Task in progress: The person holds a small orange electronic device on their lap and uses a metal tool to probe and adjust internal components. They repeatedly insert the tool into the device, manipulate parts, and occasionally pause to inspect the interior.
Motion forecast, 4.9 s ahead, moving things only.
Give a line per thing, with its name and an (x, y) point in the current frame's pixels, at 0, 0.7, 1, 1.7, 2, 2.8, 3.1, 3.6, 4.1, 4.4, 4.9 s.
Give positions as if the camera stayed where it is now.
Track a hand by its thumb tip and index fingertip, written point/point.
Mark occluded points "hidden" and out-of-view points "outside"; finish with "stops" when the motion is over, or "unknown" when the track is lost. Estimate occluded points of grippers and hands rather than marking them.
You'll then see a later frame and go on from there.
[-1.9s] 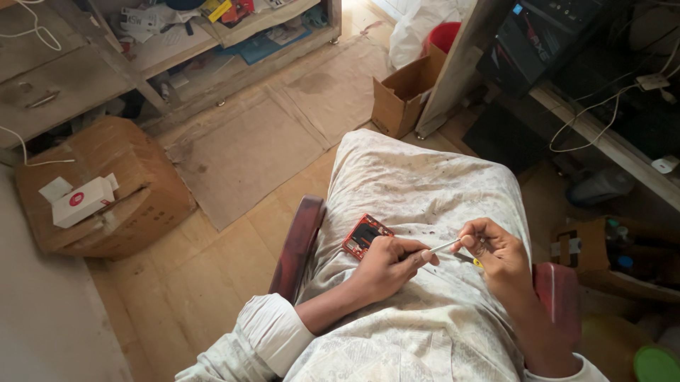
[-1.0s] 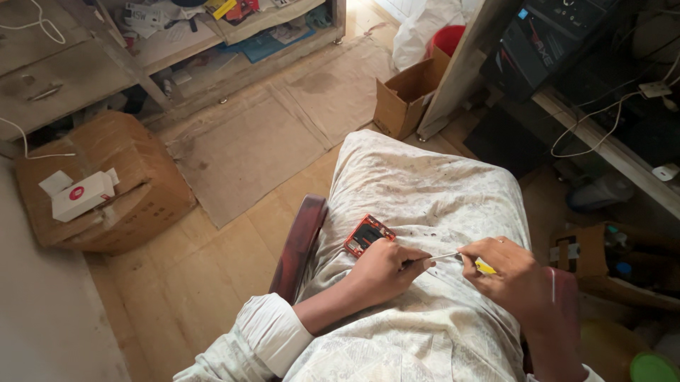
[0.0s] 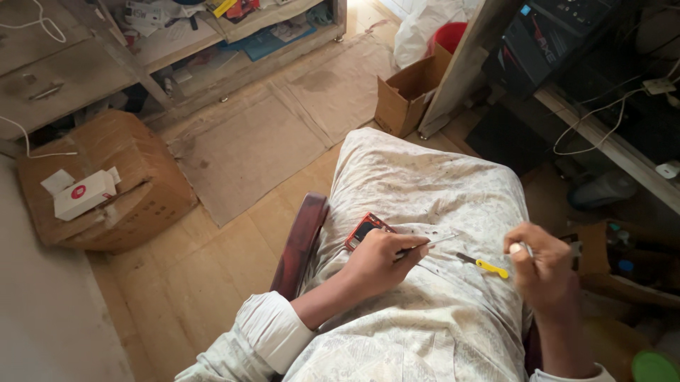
small orange electronic device: (367, 233) (367, 233) (367, 233) (367, 233) (367, 233) (367, 233) (367, 233) (367, 233) (367, 233) (367, 233) (375, 170)
thin metal tweezers: (427, 245) (425, 240) (413, 243) (412, 261) (402, 272) (386, 259) (386, 262) (376, 252) (397, 224) (446, 189) (460, 183)
left hand: (426, 248)/(427, 242) (415, 245)/(420, 247) (409, 241)/(417, 247) (406, 253)/(422, 272) (398, 269)/(410, 283) (380, 254)/(390, 272) (379, 256)/(386, 273) (371, 245)/(377, 262) (393, 224)/(401, 233) (432, 193)/(434, 193) (384, 187)/(361, 163)
right hand: (518, 242)/(512, 248) (450, 242)/(456, 239) (442, 237)/(436, 231) (453, 244)/(447, 240) (439, 256)/(431, 252) (418, 246)/(414, 245) (417, 251)/(419, 252) (432, 256)/(430, 261) (417, 223)/(415, 228) (458, 181)/(446, 186) (453, 175)/(442, 170)

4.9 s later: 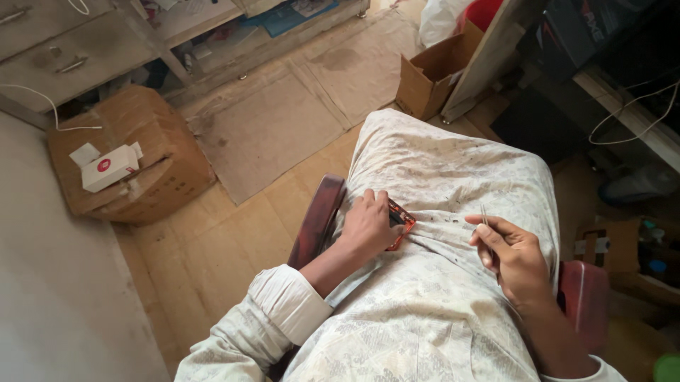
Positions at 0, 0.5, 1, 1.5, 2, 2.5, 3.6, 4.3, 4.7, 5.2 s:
small orange electronic device: (396, 223) (394, 215) (393, 220) (405, 249) (397, 271) (400, 286) (396, 282) (403, 320) (413, 320) (426, 358)
thin metal tweezers: (490, 239) (474, 237) (477, 252) (475, 296) (461, 318) (455, 330) (446, 330) (445, 349) (458, 364) (476, 351)
left hand: (406, 230)/(382, 201) (398, 203)/(390, 201) (371, 194)/(412, 204) (377, 218)/(427, 228) (353, 232)/(420, 242) (364, 252)/(416, 251) (362, 259)/(410, 248) (370, 309)/(407, 284) (379, 329)/(416, 275) (352, 294)/(444, 318)
right hand: (482, 230)/(470, 221) (468, 221)/(458, 208) (475, 248)/(480, 235) (459, 287)/(461, 277) (455, 315)/(455, 305) (453, 328)/(448, 318) (445, 325)/(438, 314) (463, 341)/(451, 332) (454, 335)/(446, 328) (472, 361)/(469, 351)

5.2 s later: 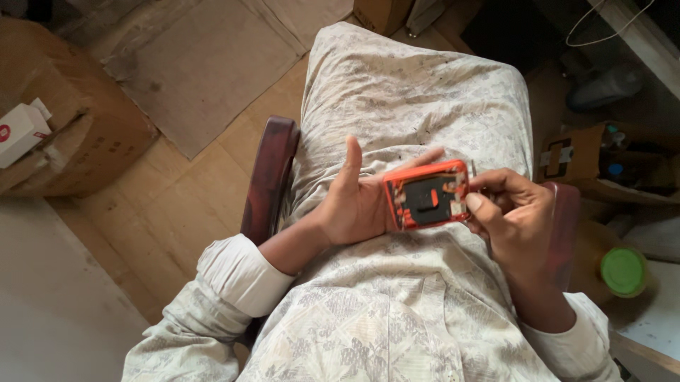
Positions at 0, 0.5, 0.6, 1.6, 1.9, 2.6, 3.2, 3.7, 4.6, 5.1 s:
small orange electronic device: (427, 196) (394, 204) (387, 202) (386, 212) (391, 215) (394, 218) (399, 219) (402, 218) stops
thin metal tweezers: (475, 186) (477, 209) (488, 208) (460, 223) (459, 227) (462, 231) (470, 234) stops
left hand: (346, 136)/(444, 154) (392, 158)/(443, 192) (386, 157)/(438, 193) (388, 163)/(425, 205) (393, 166)/(427, 211) (397, 173)/(425, 216) (405, 174)/(433, 216) (407, 177)/(433, 216) (410, 180)/(435, 215) (413, 176)/(436, 214)
right hand: (471, 196)/(468, 188) (494, 189)/(476, 166) (501, 188)/(496, 157) (432, 204)/(434, 193) (427, 204)/(430, 194) (427, 204)/(434, 198) (433, 208)/(443, 201) stops

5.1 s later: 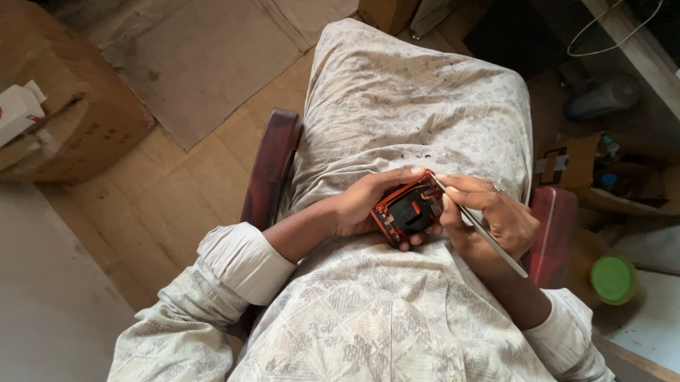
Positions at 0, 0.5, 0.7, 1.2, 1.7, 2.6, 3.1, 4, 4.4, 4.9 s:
small orange electronic device: (409, 208) (408, 208) (406, 207) (409, 204) (417, 204) (418, 197) (417, 193) (406, 174) (418, 171) (424, 171)
thin metal tweezers: (478, 226) (482, 231) (477, 223) (481, 223) (488, 226) (500, 216) (507, 201) (491, 160) (491, 154) (496, 157)
left hand: (418, 167)/(439, 207) (416, 167)/(439, 204) (416, 165)/(438, 205) (416, 165)/(435, 202) (425, 166)/(443, 200) (428, 157)/(450, 195) (432, 150)/(458, 193) (429, 131)/(450, 185) (443, 129)/(460, 183) (451, 133)/(465, 186)
right hand: (441, 196)/(453, 195) (440, 203)/(457, 196) (439, 195)/(451, 189) (442, 192)/(455, 188) (450, 190)/(464, 190) (458, 186)/(466, 184) (467, 177)/(468, 172) (488, 165)/(496, 146) (485, 160)/(483, 147) (492, 162)/(487, 149)

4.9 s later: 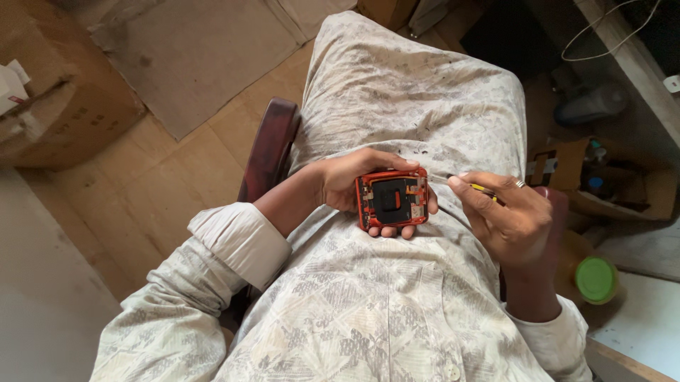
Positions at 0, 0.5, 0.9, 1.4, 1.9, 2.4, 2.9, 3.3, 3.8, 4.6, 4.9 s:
small orange electronic device: (392, 198) (396, 201) (397, 201) (398, 203) (401, 203) (401, 205) (403, 206) (402, 206) (401, 199) (406, 236) (404, 237)
thin metal tweezers: (462, 187) (469, 190) (469, 191) (471, 192) (454, 187) (453, 189) (453, 191) (452, 193) (492, 208) (537, 229) (536, 232)
left hand: (418, 162)/(432, 214) (424, 165)/(434, 217) (426, 167)/(436, 218) (427, 166)/(437, 218) (428, 168)/(439, 219) (429, 170)/(440, 222) (431, 171)/(441, 222) (428, 170)/(440, 221) (418, 156)/(442, 204) (431, 189)/(455, 252) (431, 191)/(454, 253)
right hand: (460, 191)/(454, 179) (467, 194)/(457, 181) (472, 193)/(459, 181) (467, 199)/(460, 183) (474, 196)/(460, 178) (475, 198)/(459, 181) (466, 198)/(461, 183) (467, 198)/(456, 182) (485, 199)/(487, 190) (487, 223)/(491, 217) (482, 222)/(488, 216)

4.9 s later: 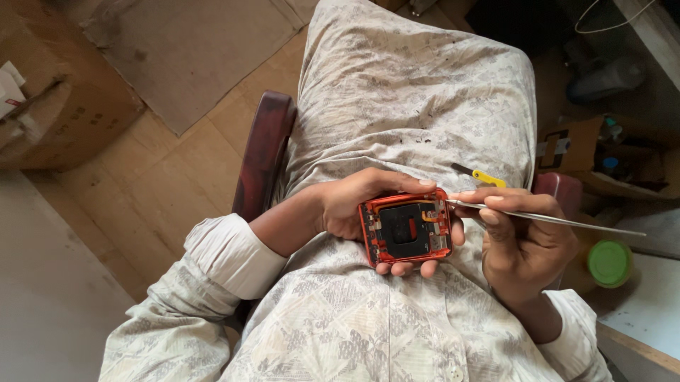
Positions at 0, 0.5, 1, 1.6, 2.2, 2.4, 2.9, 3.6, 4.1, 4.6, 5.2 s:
small orange electronic device: (406, 227) (404, 227) (400, 218) (404, 218) (399, 222) (400, 220) (399, 216) (396, 216) (398, 215) stops
thin metal tweezers: (544, 219) (541, 213) (537, 204) (542, 231) (533, 217) (540, 204) (533, 195) (525, 183) (520, 185) (516, 186) (505, 186)
left hand: (433, 180)/(459, 243) (431, 179)/(454, 240) (428, 173)/(451, 232) stops
right hand: (487, 210)/(493, 204) (478, 203)/(484, 201) (481, 198)/(484, 194) (481, 207)/(493, 200) (470, 206)/(477, 198) (478, 197)/(485, 190) (477, 193)/(482, 192) (477, 188)/(479, 185) (481, 182)/(481, 185) (512, 174)/(492, 191) (528, 182)/(535, 181)

